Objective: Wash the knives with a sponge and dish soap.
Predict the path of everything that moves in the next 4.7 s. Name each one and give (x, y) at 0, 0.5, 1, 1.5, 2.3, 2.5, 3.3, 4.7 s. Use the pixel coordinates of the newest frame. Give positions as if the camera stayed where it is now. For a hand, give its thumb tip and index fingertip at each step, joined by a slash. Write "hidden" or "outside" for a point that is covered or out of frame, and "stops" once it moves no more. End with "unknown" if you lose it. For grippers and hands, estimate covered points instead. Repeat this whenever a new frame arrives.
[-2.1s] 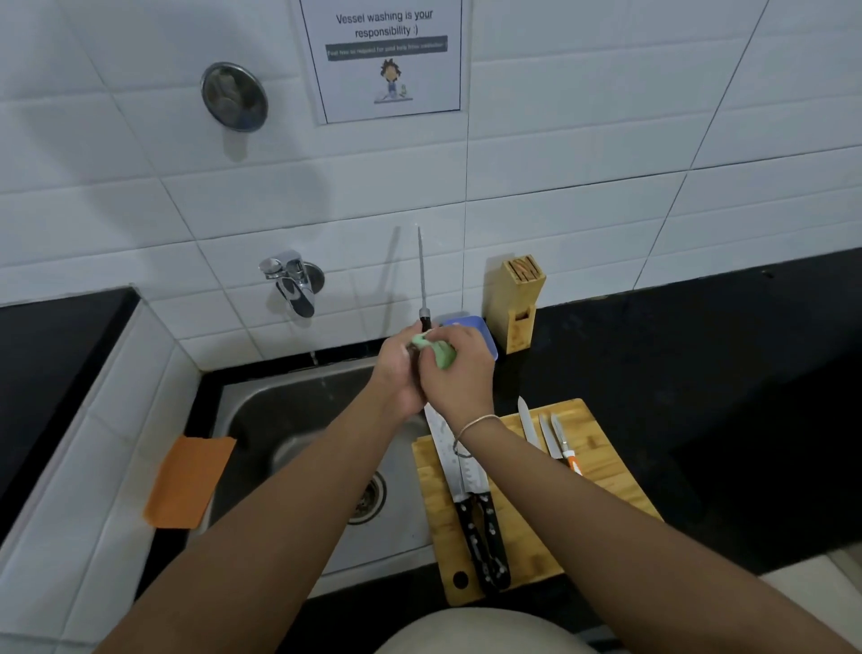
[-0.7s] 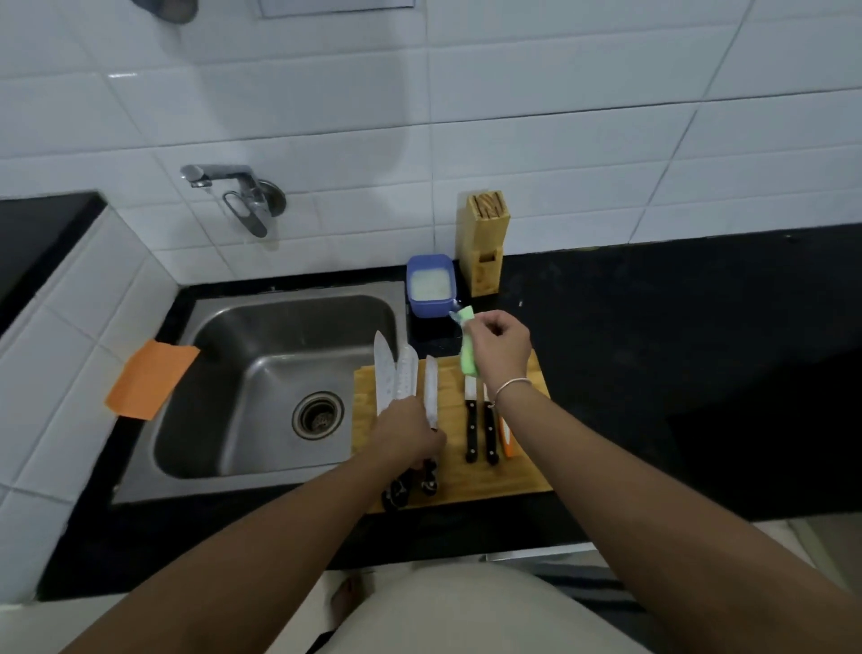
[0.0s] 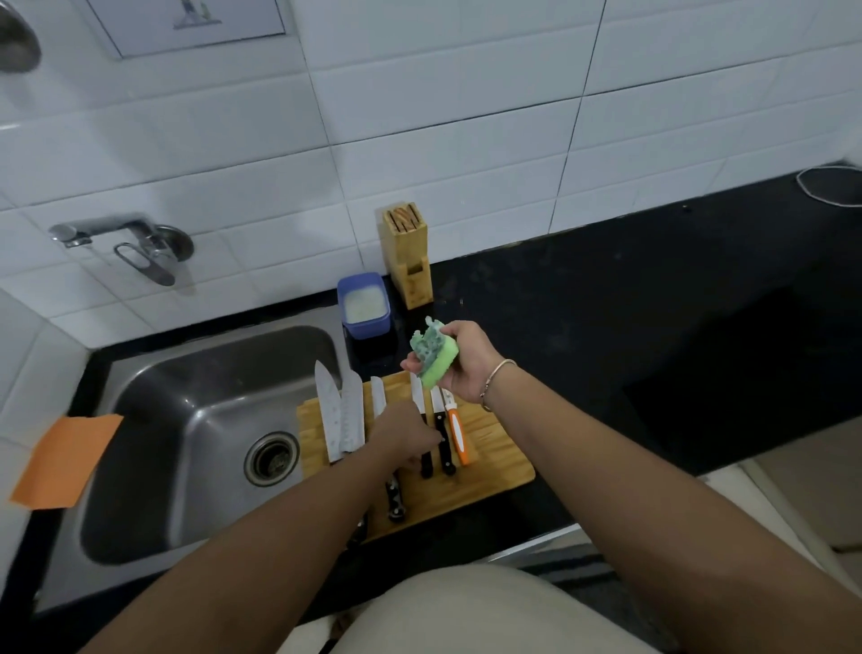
green sponge: (434, 353) (324, 317) (267, 317) (271, 320) (253, 334) (264, 345) (166, 381) (247, 313)
medium black-handled knife: (422, 421) (310, 362) (197, 351) (203, 344) (176, 327) (186, 343) (175, 394) (204, 361)
left hand: (434, 437)/(423, 445) (326, 385)/(320, 400) (215, 377)/(207, 386) (194, 336)/(200, 342) (161, 319)/(167, 326) (172, 345)/(173, 352) (128, 333)/(145, 395) (167, 361)/(191, 397)
right hand: (437, 334)/(416, 347) (322, 295)/(308, 302) (264, 297)/(256, 302) (269, 300)/(263, 308) (255, 315)/(244, 321) (263, 326)/(250, 331) (165, 389)/(157, 373) (255, 321)/(250, 314)

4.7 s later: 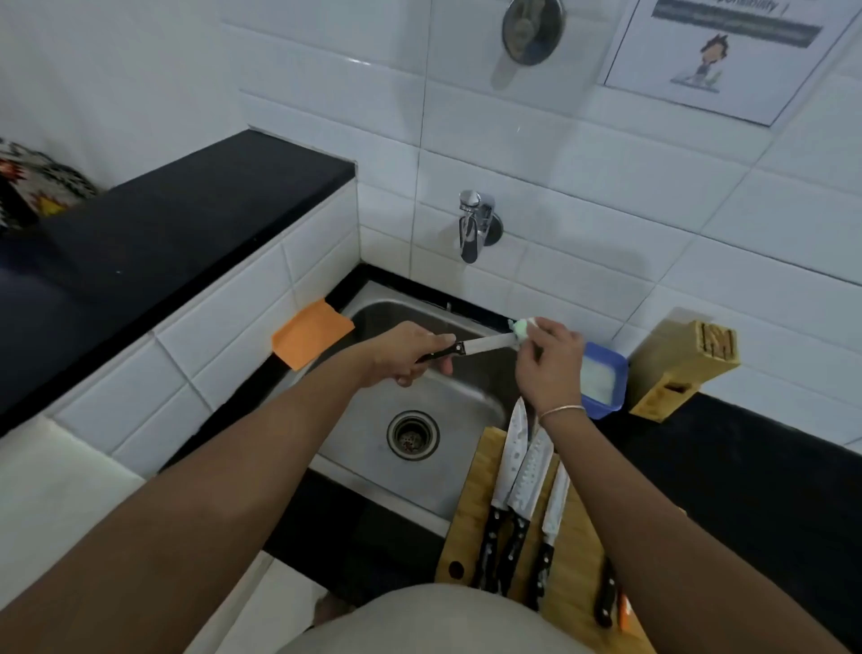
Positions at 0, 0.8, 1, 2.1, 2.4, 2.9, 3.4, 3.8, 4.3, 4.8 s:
green sponge: (523, 332) (510, 334) (538, 322) (500, 338) (437, 359) (499, 378) (534, 374) (535, 382) (538, 394) (632, 416)
medium black-handled knife: (466, 347) (457, 350) (456, 349) (471, 348) (478, 340) (520, 310) (540, 296) (545, 315) (547, 296) (568, 418)
left hand: (454, 334)/(445, 373) (441, 344)/(436, 379) (440, 351)/(428, 374) (461, 325)/(454, 377) (444, 297)/(456, 357) (512, 322)/(529, 342) (549, 327)/(532, 326) (530, 331)/(563, 350) (543, 316)/(561, 328) (581, 440)/(569, 444)
right hand: (527, 345)/(521, 333) (519, 349)/(510, 336) (546, 336)/(540, 321) (506, 352)/(500, 345) (446, 381)/(431, 365) (517, 361)/(517, 365) (523, 369)/(525, 365) (545, 366)/(544, 365) (532, 378)/(540, 373) (648, 396)/(660, 403)

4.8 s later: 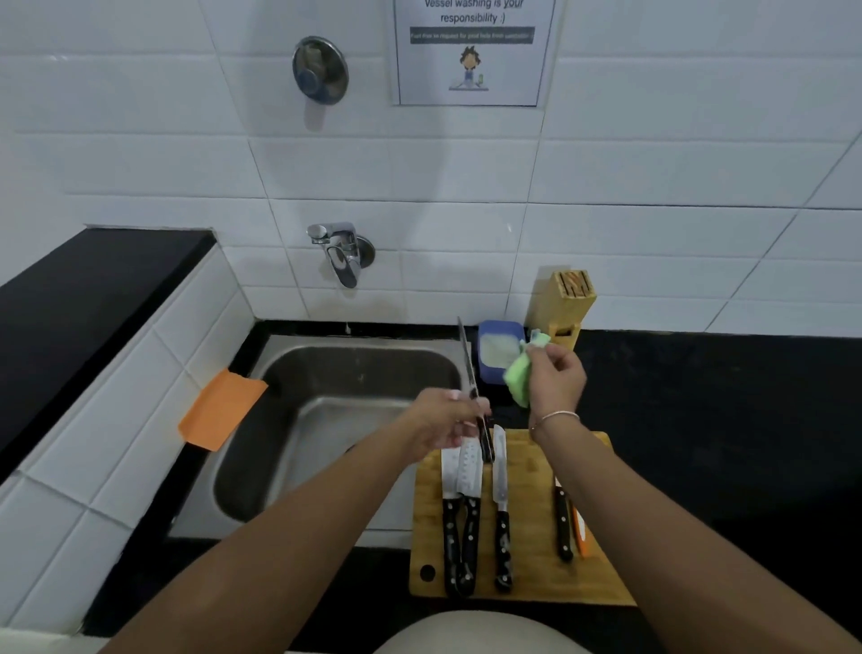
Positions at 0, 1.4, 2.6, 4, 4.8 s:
green sponge: (523, 369) (595, 407) (440, 349) (372, 373) (362, 383)
medium black-handled knife: (475, 392) (519, 503) stops
small black-handled paring knife: (560, 504) (605, 485) (337, 293) (314, 373) (308, 373)
left hand: (488, 407)/(483, 414) (569, 492)/(553, 497) (358, 341)/(347, 342) (346, 345)/(369, 380) (324, 328)/(353, 373)
right hand: (529, 347)/(539, 349) (601, 384)/(606, 389) (441, 329)/(445, 330) (366, 381)/(363, 368) (365, 388)/(356, 380)

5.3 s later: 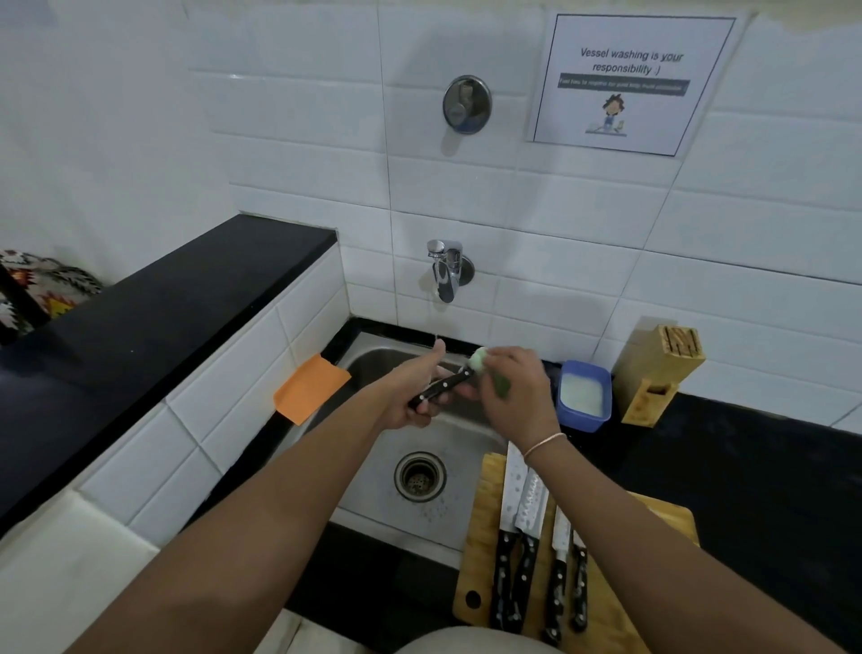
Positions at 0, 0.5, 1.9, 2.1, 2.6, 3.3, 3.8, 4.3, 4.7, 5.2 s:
green sponge: (488, 368) (511, 372) (472, 361) (470, 384) (504, 399) (519, 378) (553, 438) (636, 467) (657, 479) (707, 496)
small black-handled paring knife: (455, 379) (457, 384) (476, 350) (489, 346) (510, 339) (520, 344) (521, 359) (594, 497) (610, 557) (602, 589)
orange-handled knife: (653, 527) (653, 527) (653, 527) (653, 527) (653, 527) (653, 527) (653, 527) (653, 527) (653, 527) (719, 590)
left hand: (443, 342)/(465, 397) (455, 364)/(464, 408) (460, 350)/(468, 368) (469, 349)/(481, 361) (498, 348)/(520, 364) (510, 356)/(530, 369) (522, 368)/(538, 379) (602, 524)/(588, 517) (616, 577)/(601, 565) (670, 590)/(656, 575)
right hand: (484, 377)/(482, 367) (510, 380)/(508, 369) (479, 372)/(473, 361) (470, 395)/(466, 386) (511, 381)/(507, 377) (515, 382)/(511, 370) (553, 432)/(555, 423) (647, 452)/(653, 446) (664, 461)/(667, 457) (711, 477)/(715, 469)

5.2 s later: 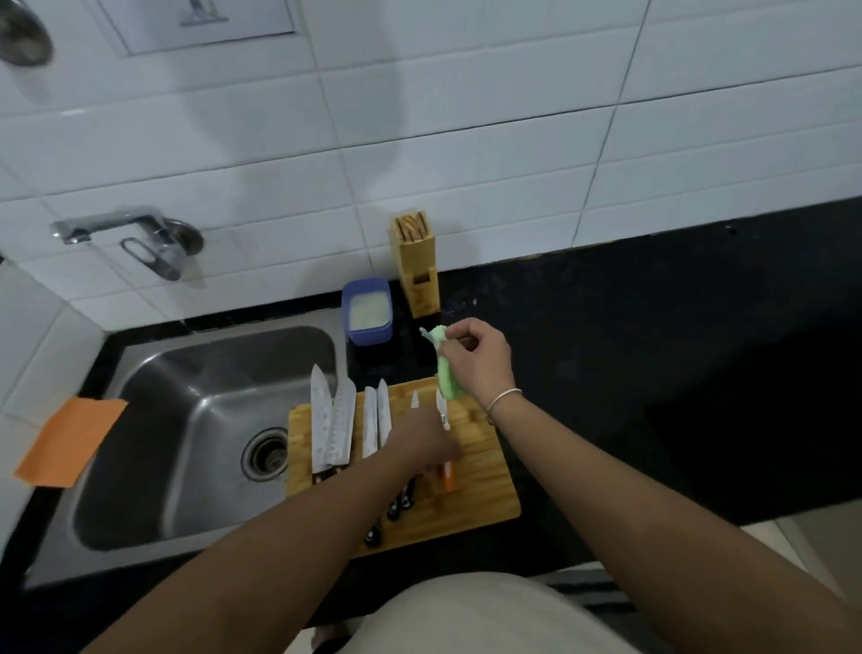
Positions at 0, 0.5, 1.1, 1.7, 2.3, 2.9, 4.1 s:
green sponge: (444, 361) (363, 352) (186, 355) (203, 347) (226, 344) (239, 352) (153, 366)
orange-handled knife: (446, 440) (367, 410) (139, 335) (115, 310) (109, 304) (121, 351) (63, 370)
left hand: (456, 445)/(442, 440) (388, 402)/(378, 410) (184, 342)/(173, 352) (161, 311)/(164, 316) (151, 297)/(152, 303) (180, 343)/(205, 353) (75, 330)/(124, 373)
right hand: (443, 344)/(444, 336) (359, 330)/(358, 323) (178, 338)/(170, 329) (200, 332)/(188, 319) (219, 325)/(213, 317) (235, 331)/(230, 324) (154, 376)/(138, 343)

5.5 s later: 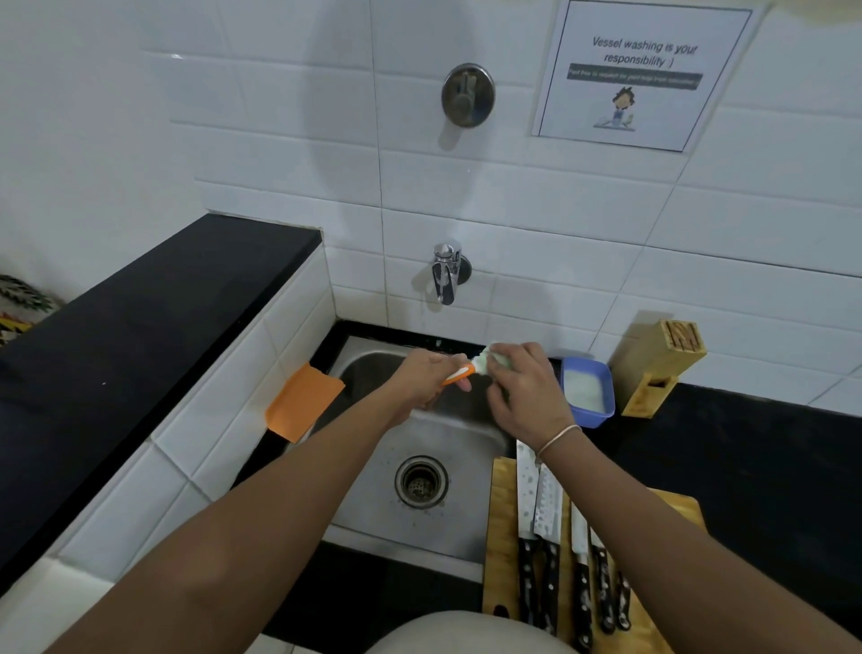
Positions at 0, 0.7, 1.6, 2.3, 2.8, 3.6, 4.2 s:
green sponge: (490, 361) (541, 355) (496, 367) (518, 389) (533, 406) (555, 404) (575, 391)
orange-handled knife: (469, 369) (478, 386) (491, 390) (526, 345) (536, 339) (539, 346) (564, 348)
left hand: (464, 353)/(465, 388) (478, 379)/(465, 401) (484, 346)/(501, 392) (506, 349)/(532, 368) (531, 347)/(547, 358) (546, 358)/(553, 368) (569, 358)/(587, 364)
right hand: (498, 385)/(492, 369) (545, 368)/(540, 357) (509, 385)/(495, 366) (513, 405)/(513, 390) (533, 388)/(534, 391) (542, 404)/(545, 395) (572, 378)/(577, 371)

